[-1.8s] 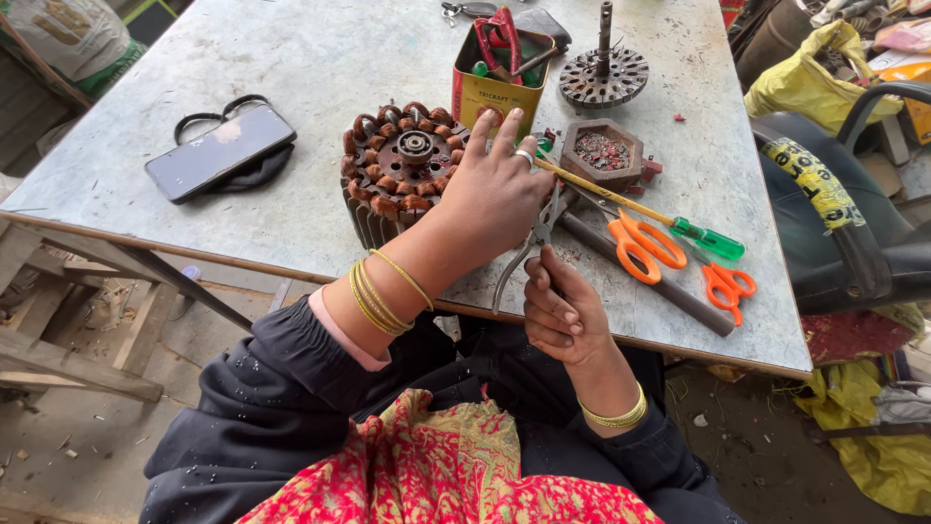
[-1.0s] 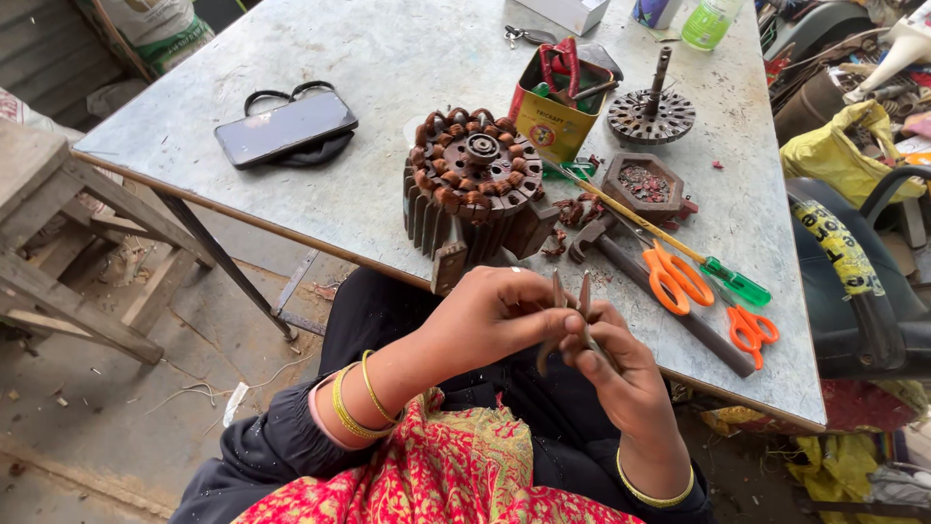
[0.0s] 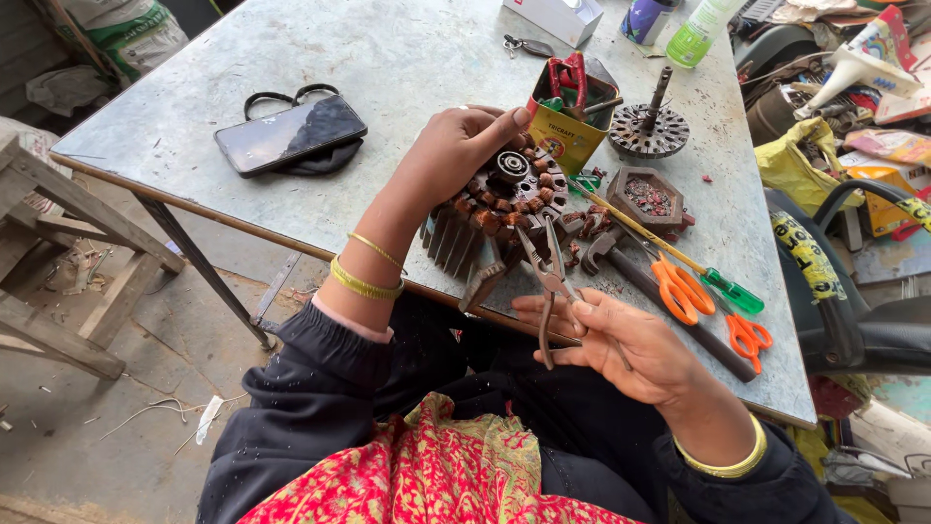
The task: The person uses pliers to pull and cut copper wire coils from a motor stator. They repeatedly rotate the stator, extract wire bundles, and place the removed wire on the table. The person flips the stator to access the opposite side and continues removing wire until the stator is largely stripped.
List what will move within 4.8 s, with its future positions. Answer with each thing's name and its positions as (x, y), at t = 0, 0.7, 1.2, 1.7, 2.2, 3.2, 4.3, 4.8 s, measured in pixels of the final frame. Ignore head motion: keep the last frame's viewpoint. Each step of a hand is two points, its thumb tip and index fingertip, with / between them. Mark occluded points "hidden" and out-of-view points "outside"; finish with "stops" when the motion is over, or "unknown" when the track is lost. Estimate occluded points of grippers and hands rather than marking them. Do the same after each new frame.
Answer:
metal long-nose pliers: (554, 281) (581, 259) (579, 260) (565, 272) (579, 262) (585, 255) (646, 273) (595, 252)
motor stator with copper coils and finned housing: (495, 194) (516, 211) (506, 212) (506, 216) (509, 216) (509, 217) stops
small copper wire bundle: hidden hidden hidden (560, 233) (560, 233) (542, 243) (652, 227) (606, 209)
left hand: (527, 114)/(517, 142) (546, 159)/(514, 145) (568, 155)/(528, 131) (574, 164)/(540, 157) (575, 161)/(538, 156) (570, 154)/(533, 165) (572, 166)/(521, 159) (568, 166)/(523, 157)
right hand: (580, 304)/(538, 293) (610, 271)/(582, 295) (604, 265)/(593, 301) (591, 286)/(570, 315) (583, 288)/(613, 295) (600, 263)/(609, 246) (624, 300)/(621, 301) (601, 260)/(561, 259)

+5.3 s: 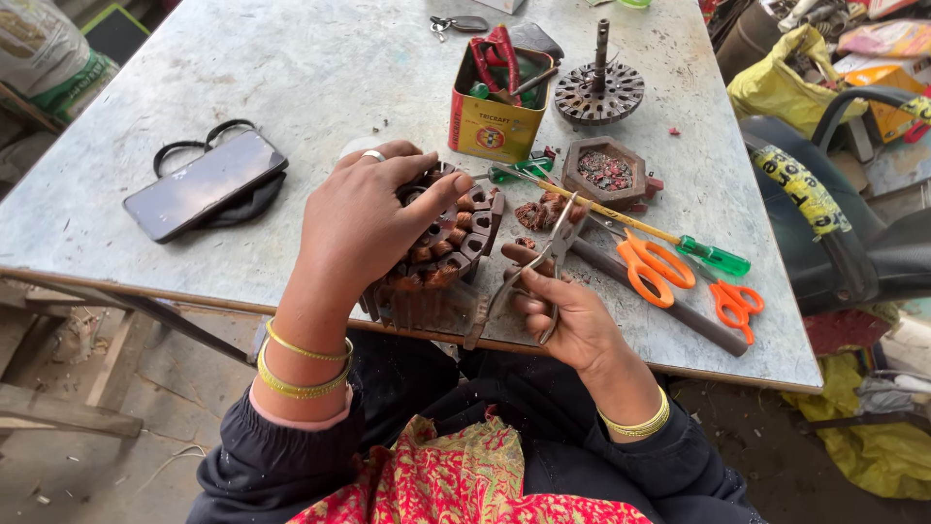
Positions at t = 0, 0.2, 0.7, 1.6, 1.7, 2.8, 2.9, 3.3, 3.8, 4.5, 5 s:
metal long-nose pliers: (553, 250) (545, 247) (569, 235) (648, 197) (650, 242) (538, 328) (534, 327) (508, 332) (505, 325) (492, 310) (485, 312)
motor stator with copper coils and finned housing: (432, 240) (433, 241) (432, 242) (429, 244) (424, 242) (423, 227) (423, 227) (423, 227) (414, 219) (415, 220) (422, 222)
left hand: (468, 184)/(429, 168) (468, 181)/(432, 164) (469, 185)/(437, 167) (462, 180)/(428, 170) (458, 174)/(423, 173) (527, 374)/(528, 349) (527, 367)/(520, 347) (451, 289)/(446, 240) (455, 275)/(455, 241) (457, 296)/(442, 210) (464, 305)/(491, 247)
right hand: (531, 272)/(507, 254) (546, 259)/(512, 276) (565, 258)/(544, 227) (650, 225)/(665, 163) (648, 282)/(642, 235) (583, 409)/(576, 432) (586, 394)/(577, 423) (568, 392)/(561, 415) (570, 391)/(553, 414) (542, 359)/(527, 381) (505, 352)/(466, 344)

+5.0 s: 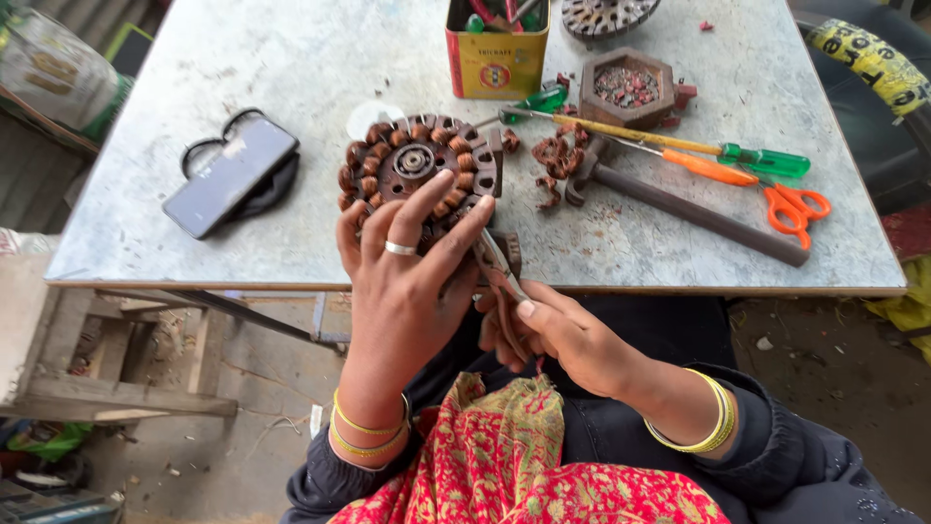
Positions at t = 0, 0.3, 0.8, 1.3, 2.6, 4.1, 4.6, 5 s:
metal long-nose pliers: (498, 269) (508, 276) (533, 258) (545, 196) (545, 260) (541, 240) (614, 199) (597, 203)
motor stator with copper coils and finned housing: (420, 186) (428, 201) (432, 203) (422, 193) (426, 201) (412, 217) (417, 211) (422, 203)
small copper wire bundle: (459, 224) (459, 224) (474, 231) (471, 207) (485, 215) (513, 198) (546, 170) hidden
left hand: (471, 266)/(486, 203) (465, 257)/(397, 165) (467, 261)/(383, 161) (471, 239)/(371, 150) (462, 252)/(380, 162) (455, 262)/(371, 175) (460, 260)/(376, 178) (471, 263)/(407, 186)
right hand: (523, 308)/(484, 304) (542, 280)/(510, 333) (553, 285)/(560, 304) (565, 221)/(580, 186) (557, 291)/(556, 293) (578, 254)/(567, 302) (608, 226)/(596, 217) (607, 228)/(603, 194)

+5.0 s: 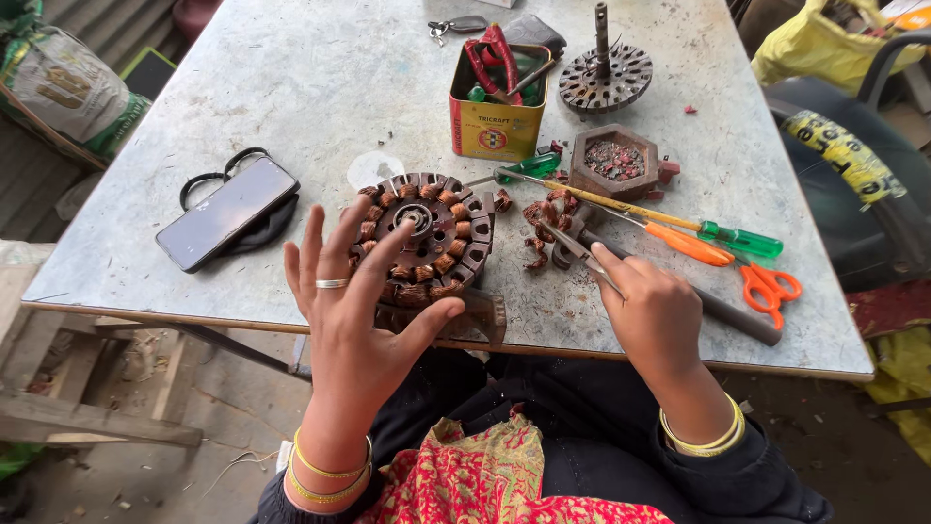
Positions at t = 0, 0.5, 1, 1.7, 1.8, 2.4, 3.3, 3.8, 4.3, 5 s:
metal long-nose pliers: (589, 255) (580, 242) (577, 244) (577, 244) (578, 243) (578, 242) (634, 235) (603, 338) (484, 366) (476, 340)
motor stator with copper coils and finned housing: (422, 245) (429, 234) (439, 235) (429, 244) (428, 245) (417, 245) (417, 245) (417, 245) (404, 238) (410, 234)
left hand: (464, 305)/(409, 227) (495, 245)/(484, 228) (467, 229)/(461, 224) (509, 216)/(497, 205) (513, 220)/(503, 211) (556, 178)/(546, 173) (551, 195)/(545, 162) (432, 298)/(430, 207) (403, 310)/(400, 272) (393, 304)/(340, 209)
right hand: (597, 279)/(595, 246) (598, 279)/(592, 236) (591, 279)/(590, 239) (589, 280)/(589, 239) (591, 278)/(591, 238) (589, 276)/(591, 237) (629, 267)/(641, 226) (621, 370)/(603, 339) (519, 405)/(491, 383) (511, 377)/(497, 380)

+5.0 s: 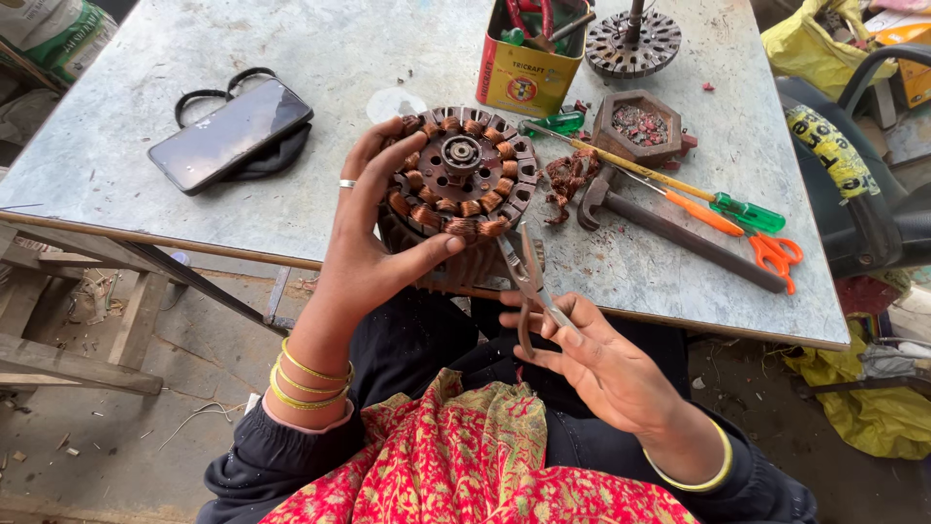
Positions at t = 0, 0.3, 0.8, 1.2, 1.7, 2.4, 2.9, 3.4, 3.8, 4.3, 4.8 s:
metal long-nose pliers: (532, 288) (542, 271) (544, 258) (561, 242) (570, 235) (543, 249) (543, 238) (556, 221) (570, 198) (539, 192) (566, 231)
motor stator with copper coils and finned housing: (458, 183) (456, 181) (456, 181) (458, 184) (459, 180) (470, 170) (478, 169) (498, 182) (484, 185) (451, 184) (484, 166)
left hand: (462, 243)/(420, 140) (466, 241)/(426, 150) (472, 240)/(434, 159) (499, 267)/(393, 127) (446, 256)/(372, 86) (536, 122)/(516, 90) (534, 124)/(509, 103) (523, 120)/(505, 113) (517, 119)/(485, 131) (466, 98)/(446, 124) (515, 228)/(486, 128)
right hand: (567, 324)/(550, 328) (582, 296)/(553, 301) (573, 272)/(553, 284) (579, 277)/(589, 244) (577, 264)/(577, 234) (555, 276)/(541, 287) (552, 268)/(534, 289) (557, 243)/(569, 225) (582, 216)/(591, 197) (547, 212)/(556, 186) (588, 258)/(593, 241)

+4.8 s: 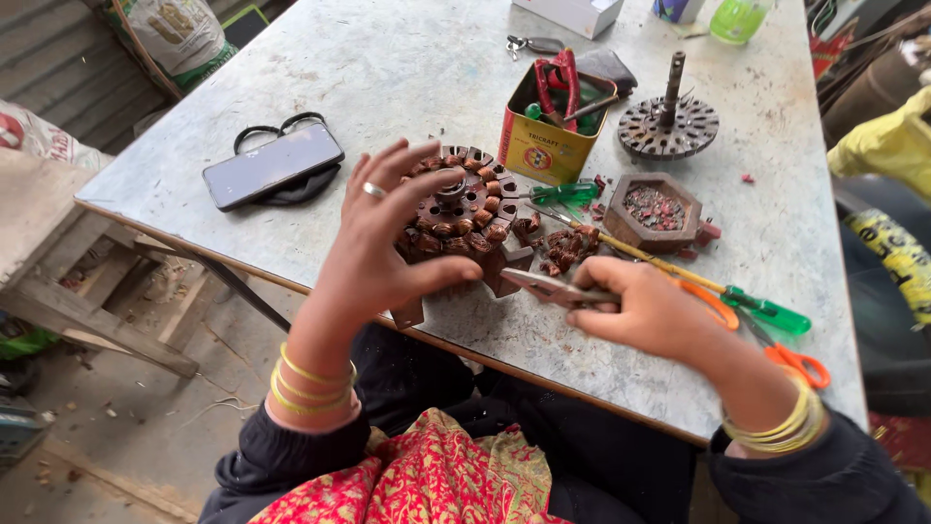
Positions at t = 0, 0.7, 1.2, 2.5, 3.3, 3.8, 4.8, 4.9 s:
metal long-nose pliers: (553, 288) (536, 311) (532, 312) (507, 292) (483, 291) (476, 286) (486, 284) (479, 293)
motor stator with copper coils and finned housing: (454, 215) (440, 215) (430, 206) (430, 206) (430, 206) (430, 206) (444, 213) (449, 217)
left hand: (479, 281)/(460, 179) (490, 225)/(470, 222) (433, 293)/(412, 278) (505, 324)/(521, 361) (478, 348)/(484, 337) (486, 133)/(470, 73) (507, 146)/(488, 161) (509, 148)/(482, 166)
right hand: (570, 320)/(581, 303) (551, 330)/(544, 320) (547, 329)/(536, 322) (538, 346)/(541, 303) (492, 380)/(518, 291) (503, 393)/(494, 272) (495, 322)/(473, 335) (485, 327)/(454, 339)

